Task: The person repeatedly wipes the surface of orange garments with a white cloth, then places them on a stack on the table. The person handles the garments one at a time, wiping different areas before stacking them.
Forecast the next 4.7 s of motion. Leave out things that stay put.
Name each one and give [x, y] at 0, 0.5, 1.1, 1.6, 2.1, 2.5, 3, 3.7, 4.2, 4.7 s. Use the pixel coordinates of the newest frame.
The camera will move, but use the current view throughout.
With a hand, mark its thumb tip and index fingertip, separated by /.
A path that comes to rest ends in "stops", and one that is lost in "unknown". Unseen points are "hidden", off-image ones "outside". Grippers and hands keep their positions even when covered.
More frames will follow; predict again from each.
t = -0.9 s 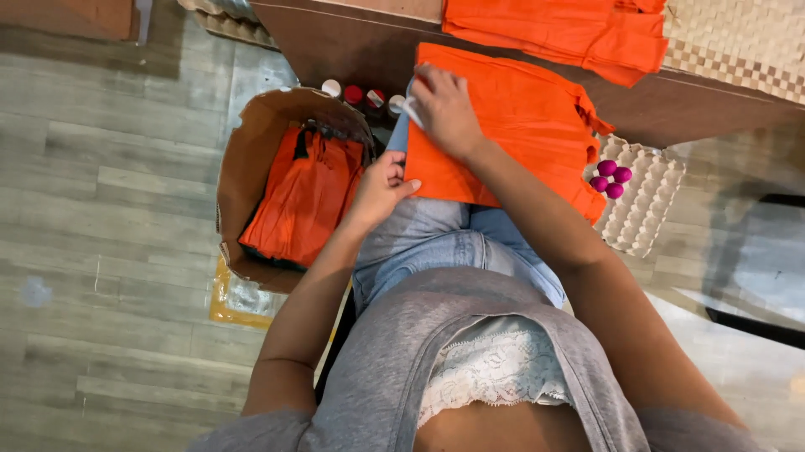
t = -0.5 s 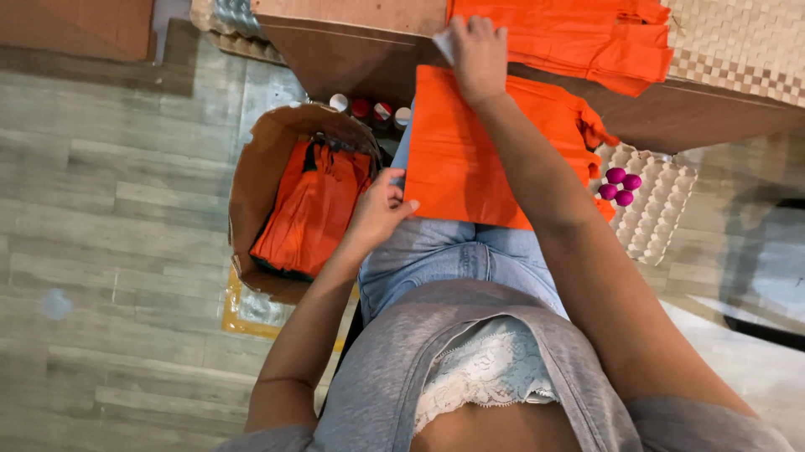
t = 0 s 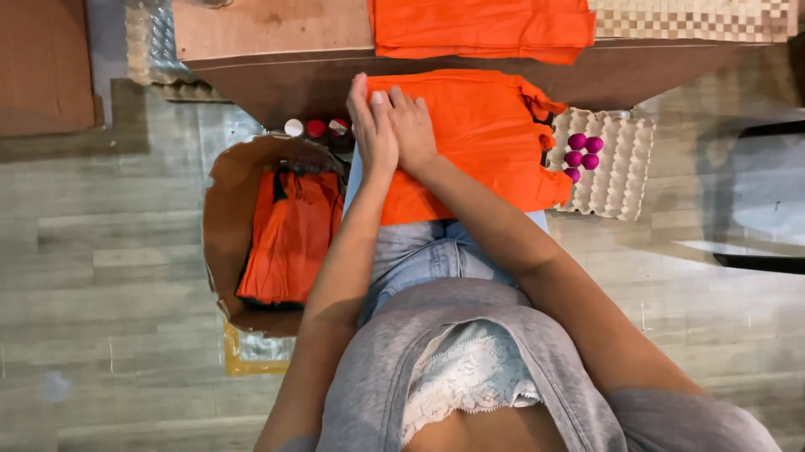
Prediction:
white cloth: [425, 71] [474, 85] [547, 98] [541, 117] [533, 139] [530, 88] [361, 125] [426, 68] [489, 149] [560, 166]
left hand: [375, 97]/[363, 74] [417, 116]/[405, 86] [420, 116]/[407, 82] [406, 121]/[404, 81] [400, 112]/[400, 80] [378, 193]/[379, 194] [386, 224]/[383, 210] [383, 220]/[386, 213] [387, 218]/[391, 216] [378, 215]/[385, 212]
right hand: [378, 111]/[380, 106] [480, 74]/[484, 69] [573, 92]/[566, 85] [434, 128]/[434, 119] [537, 127]/[542, 126] [538, 85]/[536, 92] [348, 115]/[353, 104] [438, 97]/[430, 69] [498, 174]/[494, 170] [556, 190]/[559, 178]

